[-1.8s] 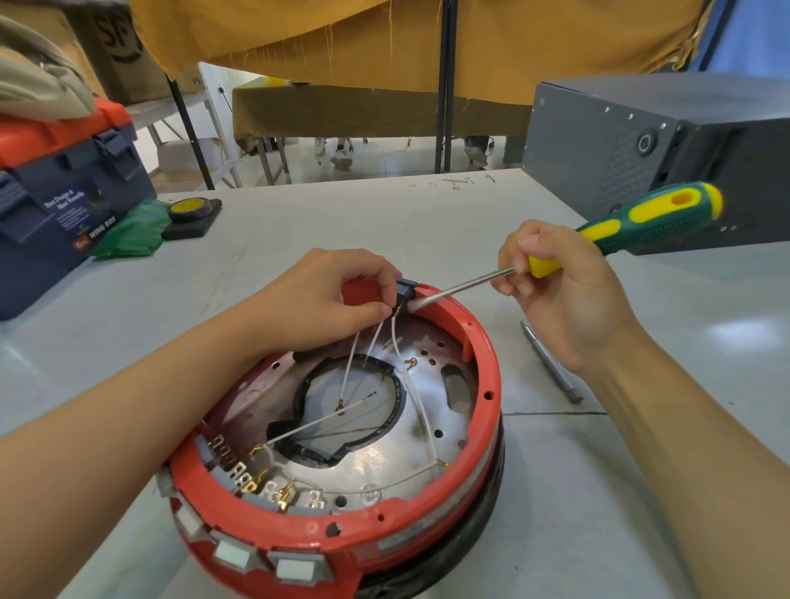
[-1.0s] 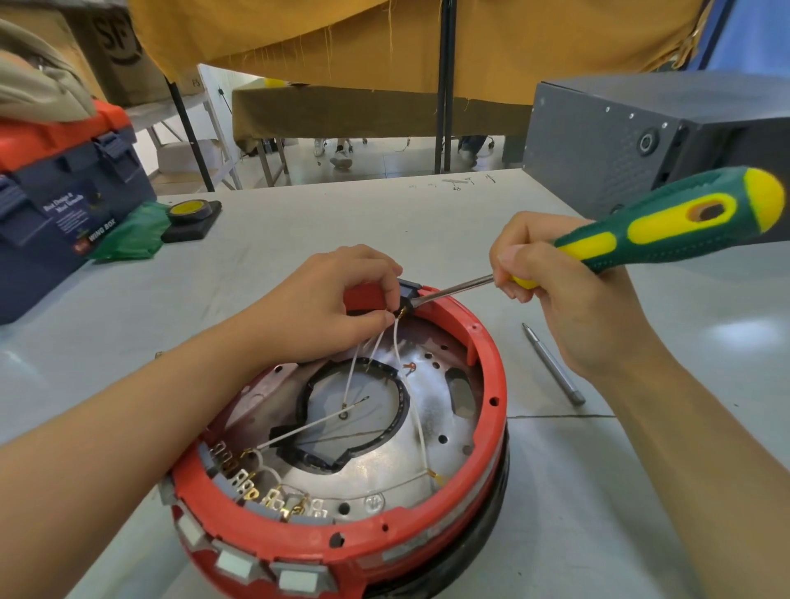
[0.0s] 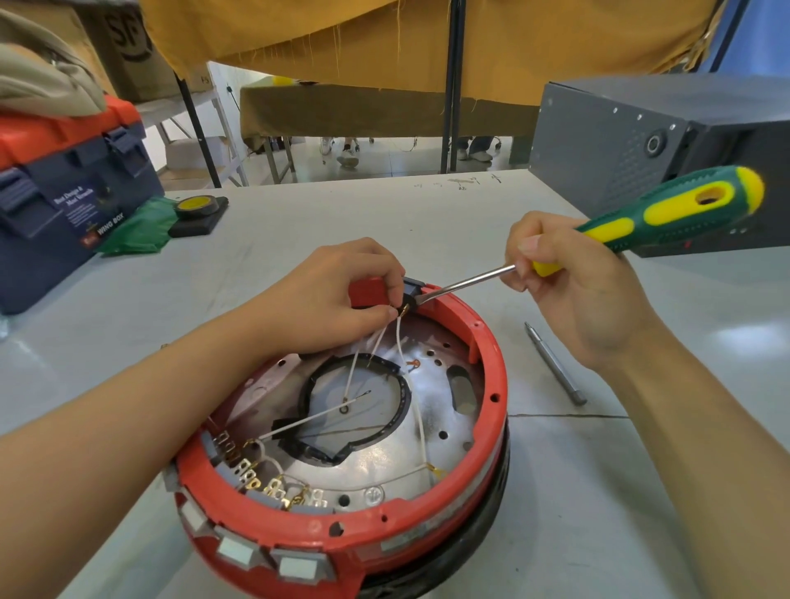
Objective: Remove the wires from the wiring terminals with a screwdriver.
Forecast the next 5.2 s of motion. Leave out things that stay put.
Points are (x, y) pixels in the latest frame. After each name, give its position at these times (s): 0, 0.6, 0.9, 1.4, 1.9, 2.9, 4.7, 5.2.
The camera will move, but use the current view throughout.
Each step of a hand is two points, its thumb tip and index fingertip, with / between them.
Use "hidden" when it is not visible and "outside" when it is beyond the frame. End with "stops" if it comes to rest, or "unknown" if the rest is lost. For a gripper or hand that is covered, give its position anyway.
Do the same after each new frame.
green and yellow screwdriver: (592, 236) (596, 235) (595, 235) (601, 232) (599, 246) (534, 274) hidden hidden
white wire harness with brass connectors: (413, 463) (414, 465) (412, 466) (418, 472) (417, 470) (405, 423) (150, 385) (147, 357)
left hand: (394, 309)/(401, 303) (391, 307)/(398, 303) (395, 307)/(399, 306) (394, 309)/(400, 304) (391, 294)/(396, 293) (413, 331)/(409, 331) (90, 411)/(81, 420) (158, 347)/(120, 366)
right hand: (518, 248)/(531, 271) (526, 243)/(538, 259) (523, 248)/(536, 271) (528, 240)/(536, 264) (530, 226)/(527, 250) (476, 244)/(469, 253) unknown

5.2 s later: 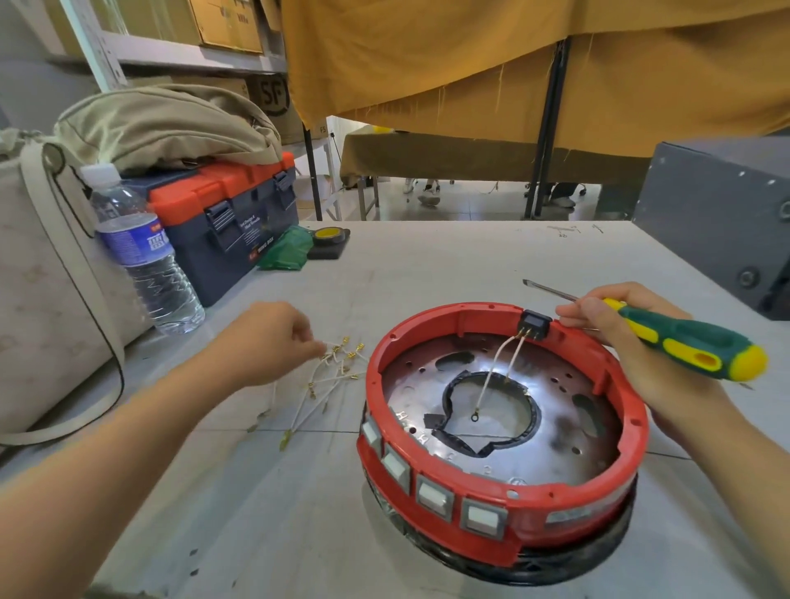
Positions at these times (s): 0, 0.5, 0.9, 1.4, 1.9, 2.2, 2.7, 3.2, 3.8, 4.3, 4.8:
green and yellow screwdriver: hidden (649, 323) (733, 293) (758, 283) (712, 234) (658, 212) (632, 208) (644, 202) (649, 205) (650, 204) (645, 216)
round red appliance housing: (502, 432) (502, 430) (502, 427) (494, 424) (478, 430) (474, 424) stops
short white wire: (515, 354) (515, 354) (515, 354) (515, 354) (515, 354) (515, 354) (515, 354) (535, 351) stops
left hand: (329, 343)/(304, 353) (404, 329)/(422, 307) (426, 317)/(448, 299) (530, 341)/(537, 286) (531, 327)/(531, 299) (525, 318)/(517, 296) (538, 343)/(536, 323) (539, 353)/(538, 346) (542, 352)/(544, 349) (539, 354)/(531, 355) (537, 355)/(530, 356)

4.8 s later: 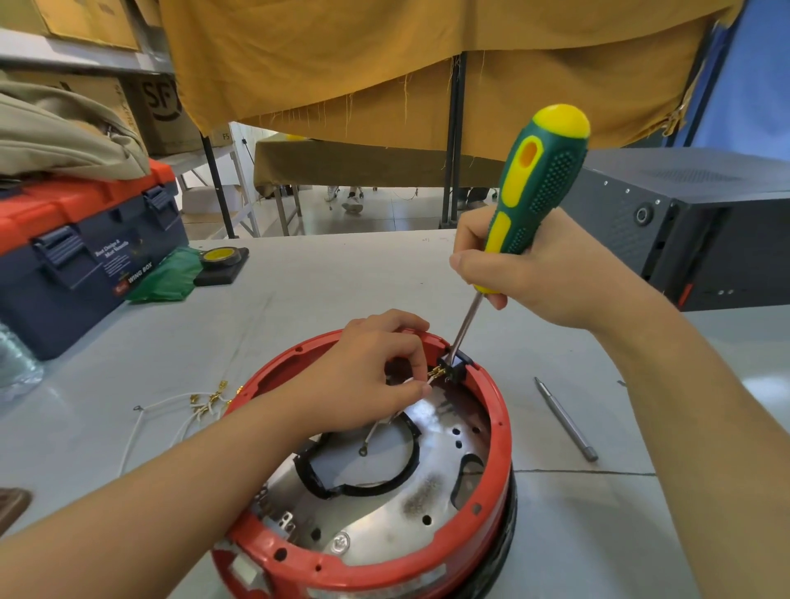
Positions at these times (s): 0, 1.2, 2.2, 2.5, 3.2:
green and yellow screwdriver: (506, 238) (580, 257) (619, 286) (604, 294) (615, 294)
left hand: (429, 385)/(422, 386) (422, 386)/(413, 396) (425, 393)/(410, 403) stops
right hand: (447, 258)/(469, 278) (520, 265)/(526, 299) (552, 277)/(553, 313) (540, 285)/(542, 324) (555, 282)/(555, 321)

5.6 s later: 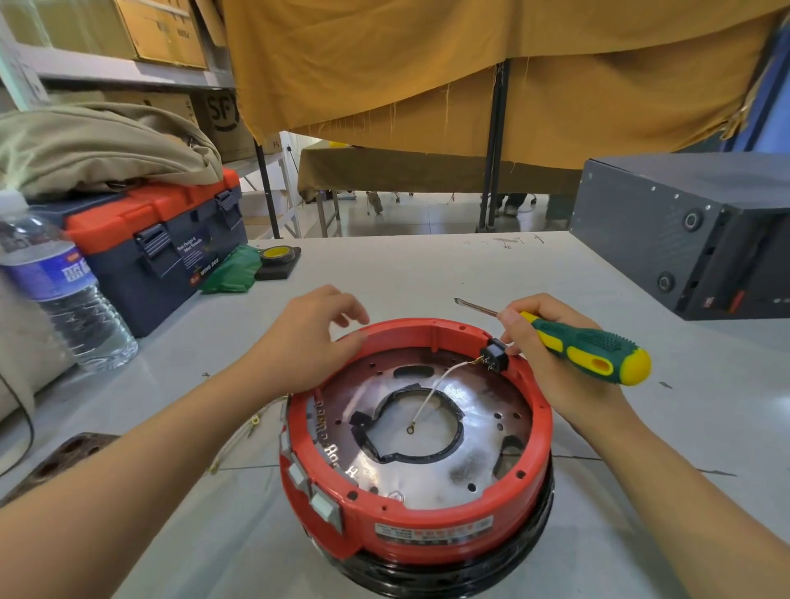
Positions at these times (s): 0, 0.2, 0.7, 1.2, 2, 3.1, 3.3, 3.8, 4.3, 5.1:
green and yellow screwdriver: (552, 337) (564, 331) (637, 299) (632, 285) (532, 262) (565, 292) (628, 273) (592, 309) (573, 316) (569, 318)
white wire with ring terminal: (437, 383) (437, 383) (437, 383) (439, 391) (439, 392) (464, 371) (457, 389) (438, 437) (443, 438) (438, 408)
left hand: (365, 329)/(370, 322) (431, 354)/(440, 314) (459, 369)/(461, 313) (467, 365)/(467, 331) (469, 363)/(462, 370) (468, 365)/(462, 375) (464, 367)/(456, 376) (441, 357)/(444, 359) (448, 431)/(448, 430) (418, 391)/(433, 396)
right hand: (501, 310)/(500, 321) (514, 303)/(513, 314) (572, 282)/(582, 309) (568, 282)/(580, 306) (489, 266)/(515, 285) (522, 298)/(535, 319) (570, 269)/(586, 295) (546, 274)/(538, 297) (523, 284)/(518, 301) (521, 284)/(517, 301)

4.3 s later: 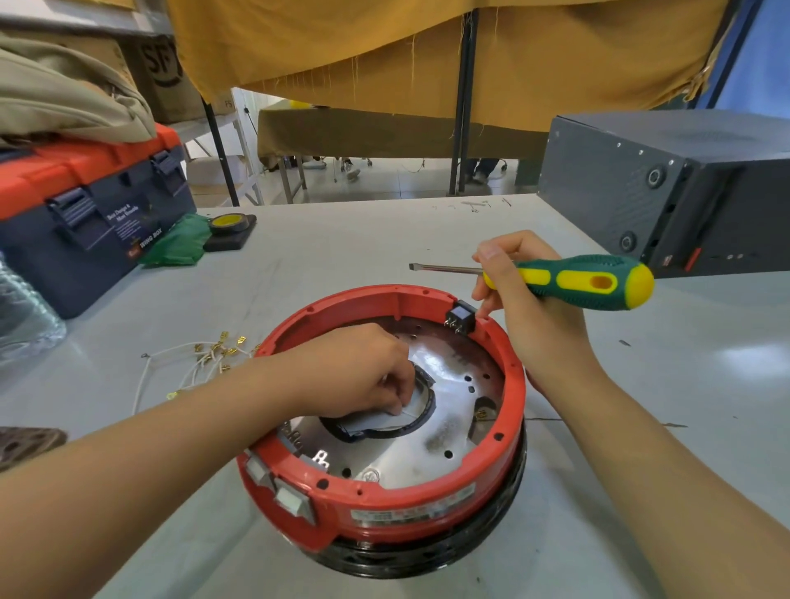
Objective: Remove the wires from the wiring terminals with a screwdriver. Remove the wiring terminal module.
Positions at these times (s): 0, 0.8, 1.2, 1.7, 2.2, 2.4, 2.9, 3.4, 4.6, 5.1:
green and yellow screwdriver: (533, 277) (529, 279) (505, 289) (500, 290) (550, 248) (550, 277) (567, 331) (542, 381) hidden hidden
white wire with ring terminal: (402, 409) (396, 380) (329, 313) (225, 373) hidden hidden hidden hidden hidden hidden
black terminal socket module: (460, 317) (460, 317) (460, 317) (460, 317) (460, 317) (460, 317) (460, 317) (460, 317) (432, 310) (416, 311)
left hand: (408, 401)/(409, 401) (375, 362)/(391, 367) (295, 324)/(300, 330) (206, 384)/(204, 375) (251, 330)/(249, 334) (341, 314)/(344, 302) (415, 323)/(414, 277) (408, 331)/(405, 279) (427, 309)/(415, 293) (404, 324)/(403, 299)
right hand: (481, 244)/(478, 263) (480, 244)/(476, 263) (451, 262)/(450, 281) (447, 271)/(446, 277) (504, 214)/(494, 252) (503, 289)/(506, 273) (550, 307)/(534, 300) (515, 362)/(533, 355) (420, 324)/(435, 307) (407, 323)/(415, 308)

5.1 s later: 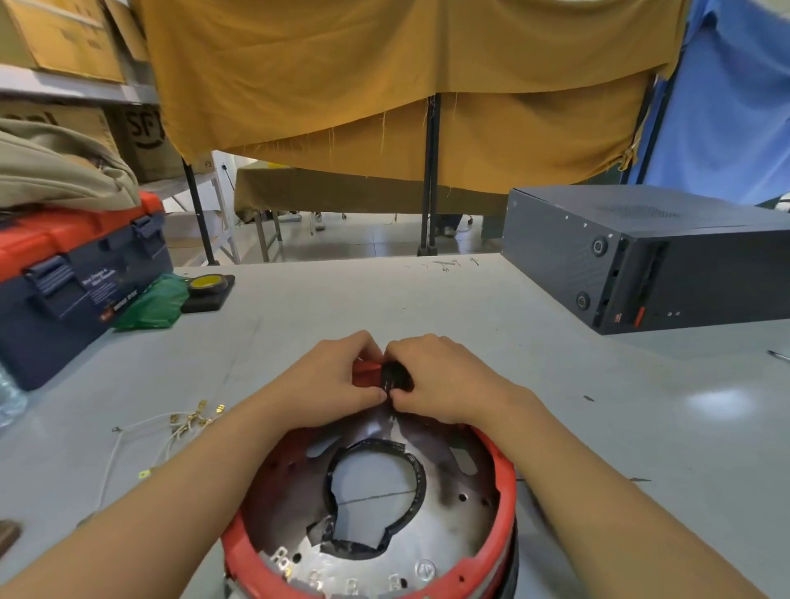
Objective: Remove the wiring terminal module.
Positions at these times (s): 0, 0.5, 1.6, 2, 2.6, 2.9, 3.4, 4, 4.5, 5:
round red appliance housing: (373, 488) (377, 497) (377, 501) (377, 501) (388, 493) (389, 494) (385, 506) (382, 496) (378, 526) (386, 548)
black terminal socket module: (395, 375) (393, 375) (384, 346) (382, 339) (272, 374) (273, 372) (268, 379) (268, 379) hidden hidden
left hand: (384, 388)/(382, 363) (385, 381)/(387, 359) (371, 357)/(376, 335) (383, 343)/(381, 330) (255, 372)/(264, 366) (252, 368)/(265, 358) (277, 376)/(271, 384) (282, 450)/(262, 437) (276, 415)/(294, 404) (300, 438)/(296, 401)
right hand: (387, 388)/(394, 372) (392, 382)/(398, 368) (376, 355)/(376, 324) (384, 357)/(384, 316) (384, 373)/(378, 366) (394, 367)/(380, 367) (397, 366)/(381, 363) (452, 371)/(412, 349) (418, 392)/(423, 351) (416, 387)/(376, 369)

